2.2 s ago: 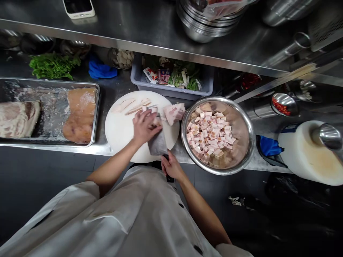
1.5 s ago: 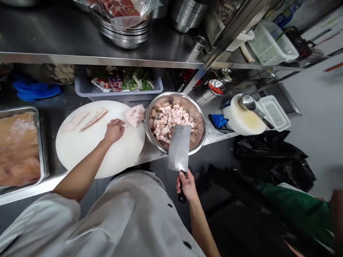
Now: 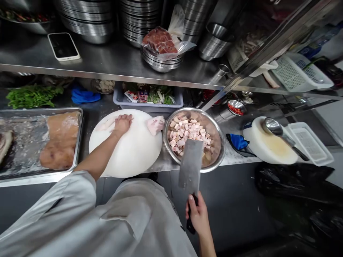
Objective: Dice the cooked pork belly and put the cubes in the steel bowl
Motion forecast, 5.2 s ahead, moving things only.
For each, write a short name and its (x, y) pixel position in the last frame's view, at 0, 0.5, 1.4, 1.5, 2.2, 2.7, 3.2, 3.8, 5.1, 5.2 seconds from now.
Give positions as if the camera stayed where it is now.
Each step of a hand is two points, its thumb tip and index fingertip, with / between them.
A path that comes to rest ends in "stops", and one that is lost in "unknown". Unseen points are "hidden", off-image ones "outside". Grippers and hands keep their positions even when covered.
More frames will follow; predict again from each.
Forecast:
steel cleaver with black handle: (191, 168) (152, 149) (134, 143) (140, 151) (132, 152) (123, 152) (121, 153) (113, 153) (135, 143) (130, 135)
brown-edged pork belly strip: (124, 119) (126, 129) (129, 146) (129, 146) (124, 149) (121, 152) (119, 155) (114, 159) hidden hidden
pale pork belly strip: (108, 124) (108, 124) (108, 124) (108, 124) (108, 124) (108, 124) (108, 124) (108, 124) (122, 150) (125, 150)
right hand: (187, 194)/(188, 198) (159, 170)/(160, 166) (149, 163)/(151, 160) (151, 166)/(153, 163) (145, 169)/(147, 165) (140, 172)/(143, 169) (135, 174)/(139, 169) (132, 175)/(135, 171) (148, 166)/(150, 163) (144, 162)/(147, 159)

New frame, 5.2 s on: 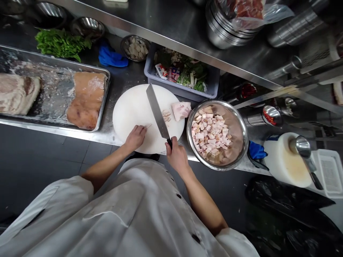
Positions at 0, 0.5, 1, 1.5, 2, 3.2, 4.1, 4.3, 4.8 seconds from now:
steel cleaver with black handle: (158, 114) (158, 116) (153, 106) (146, 119) (147, 113) (160, 142) (154, 140) (148, 136) (229, 174)
pale pork belly strip: (146, 127) (148, 131) (147, 132) (145, 135) (144, 136) hidden hidden hidden hidden
handful of diced pork belly: (167, 116) (167, 116) (167, 116) (167, 116) (167, 116) (167, 116) (154, 122) (148, 120) (222, 116)
left hand: (142, 133)/(146, 132) (144, 137)/(147, 135) (145, 139)/(148, 136) (143, 142)/(147, 139) (141, 142)/(145, 139) (159, 142)/(162, 130) (153, 136)/(152, 123) (149, 123)/(148, 115) (226, 108)/(224, 108)
right hand: (167, 145)/(169, 143) (167, 142)/(169, 140) (163, 136)/(166, 134) (157, 141)/(159, 139) (156, 140)/(159, 138) (181, 156)/(180, 154) (156, 156)/(158, 157) (152, 153)/(154, 154) (212, 193)/(206, 197)

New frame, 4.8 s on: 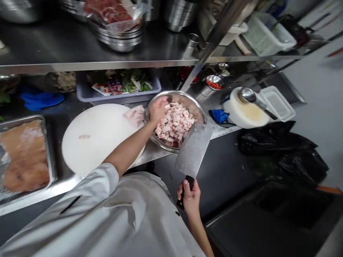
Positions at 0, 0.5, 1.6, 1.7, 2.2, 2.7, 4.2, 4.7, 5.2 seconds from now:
steel cleaver with black handle: (193, 153) (198, 154) (133, 141) (131, 140) (119, 138) (120, 140) (113, 142) (109, 144) (123, 138)
block of cooked pork belly: (135, 115) hidden (114, 150) (113, 146) (111, 146) (108, 147) (105, 146) (102, 145) (107, 143)
right hand: (185, 179)/(185, 185) (192, 176)/(192, 181) (146, 160)/(148, 156) (144, 161)/(146, 157) (134, 162)/(138, 160) (135, 161)/(139, 158) (129, 162)/(134, 157) (127, 162)/(130, 158) (140, 161)/(144, 159)

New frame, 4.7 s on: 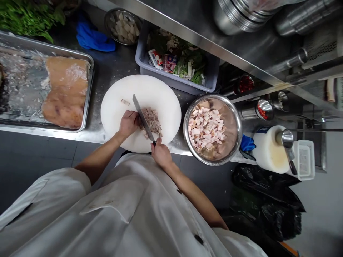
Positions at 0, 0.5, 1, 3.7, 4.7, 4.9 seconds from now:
steel cleaver with black handle: (144, 119) (160, 121) (162, 118) (173, 138) (171, 123) (163, 126)
block of cooked pork belly: (148, 121) (158, 123) (158, 123) (154, 120) (153, 126) (152, 125)
left hand: (137, 117)/(139, 118) (142, 125)/(141, 118) (130, 126)/(128, 122) (161, 121)/(150, 108) (149, 121)/(153, 116) (152, 125)/(152, 114)
right hand: (153, 145)/(157, 142) (167, 150)/(169, 149) (168, 152)/(169, 150) (177, 157)/(176, 156) (175, 144)/(176, 141) (167, 149)/(169, 146)

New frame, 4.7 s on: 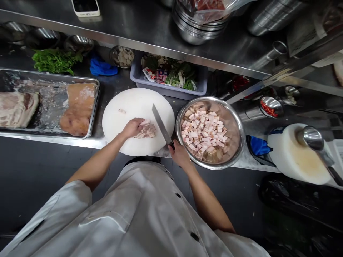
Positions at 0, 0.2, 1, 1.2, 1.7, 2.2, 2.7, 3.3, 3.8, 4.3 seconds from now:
steel cleaver with black handle: (162, 126) (155, 130) (152, 129) (154, 127) (145, 124) (142, 127) (138, 131) (132, 137) (158, 135) (141, 130)
block of cooked pork belly: (145, 130) (144, 129) (141, 129) (142, 126) (140, 126) (139, 127) (137, 129) (129, 132) hidden hidden
left hand: (143, 126)/(147, 121) (145, 130)/(146, 120) (149, 135)/(143, 118) (148, 133)/(142, 116) (144, 129)/(144, 123) (138, 126)/(140, 125) (133, 127)/(136, 126) (128, 128)/(130, 128) (128, 129)/(129, 119) (147, 125)/(146, 114)
right hand: (168, 147)/(169, 144) (160, 152)/(162, 149) (158, 151)/(160, 149) (160, 148)/(161, 146) (151, 145)/(154, 144) (147, 149)/(150, 147) (143, 154)/(147, 153) (133, 160)/(138, 159) (153, 159)/(156, 161) (137, 146)/(140, 147)

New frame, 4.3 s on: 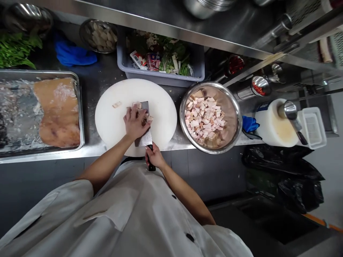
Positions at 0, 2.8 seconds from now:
steel cleaver with black handle: (145, 128) (258, 130)
right hand: (145, 147)/(147, 147) (246, 146)/(242, 150)

